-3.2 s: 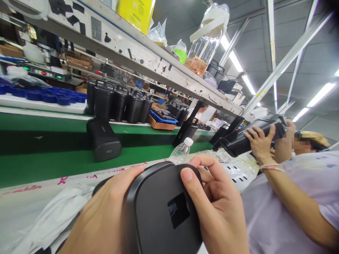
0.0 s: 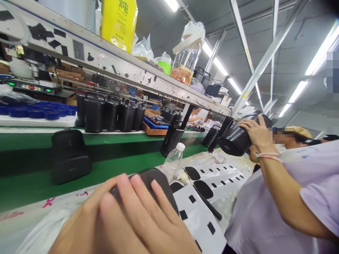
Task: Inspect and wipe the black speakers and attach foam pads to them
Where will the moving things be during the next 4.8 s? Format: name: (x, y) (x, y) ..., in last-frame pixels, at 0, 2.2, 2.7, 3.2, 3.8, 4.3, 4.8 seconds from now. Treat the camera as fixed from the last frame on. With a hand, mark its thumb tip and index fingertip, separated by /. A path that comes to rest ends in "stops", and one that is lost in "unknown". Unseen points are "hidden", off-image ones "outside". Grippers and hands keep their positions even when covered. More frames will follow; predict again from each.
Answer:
black speaker with carry handle: (140, 208) (89, 191) (80, 169) (88, 164) (43, 182) (7, 184) (66, 192)
white wiping cloth: (41, 234) (41, 234) (41, 234) (41, 234) (41, 234) (72, 197) (93, 144)
right hand: (129, 231)/(137, 174) outside/(155, 147) (134, 170)/(124, 133) (246, 121)/(235, 117) (244, 120)/(237, 114) (82, 193)/(90, 190) (109, 152)/(109, 161)

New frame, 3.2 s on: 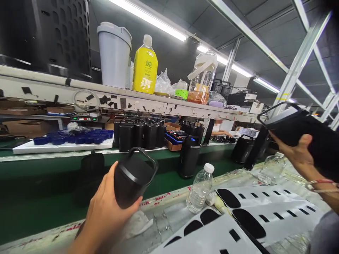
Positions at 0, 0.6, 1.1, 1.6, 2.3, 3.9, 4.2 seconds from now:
black speaker with carry handle: (130, 187) (106, 202) (89, 203) (117, 212) (112, 214) (131, 211) (120, 210)
white wiping cloth: (137, 224) (137, 224) (123, 215) (139, 174) (173, 222) stops
left hand: (136, 190)/(117, 162) (121, 185)/(98, 157) (101, 189)/(85, 158) (129, 204)/(122, 169) (111, 177)/(109, 167) (115, 184)/(127, 194) (111, 187)/(116, 193)
right hand: (293, 137)/(275, 133) (289, 134)/(276, 128) (125, 212)/(130, 209) (146, 177)/(145, 184) (113, 198)/(137, 175) (146, 178)/(125, 191) (136, 180)/(126, 184)

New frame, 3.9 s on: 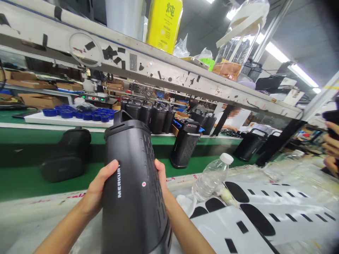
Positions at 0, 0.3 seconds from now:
black speaker with carry handle: (135, 190) (123, 187)
left hand: (118, 160)/(131, 173) (114, 162)/(119, 170)
right hand: (153, 159)/(129, 169) (142, 159)/(130, 163)

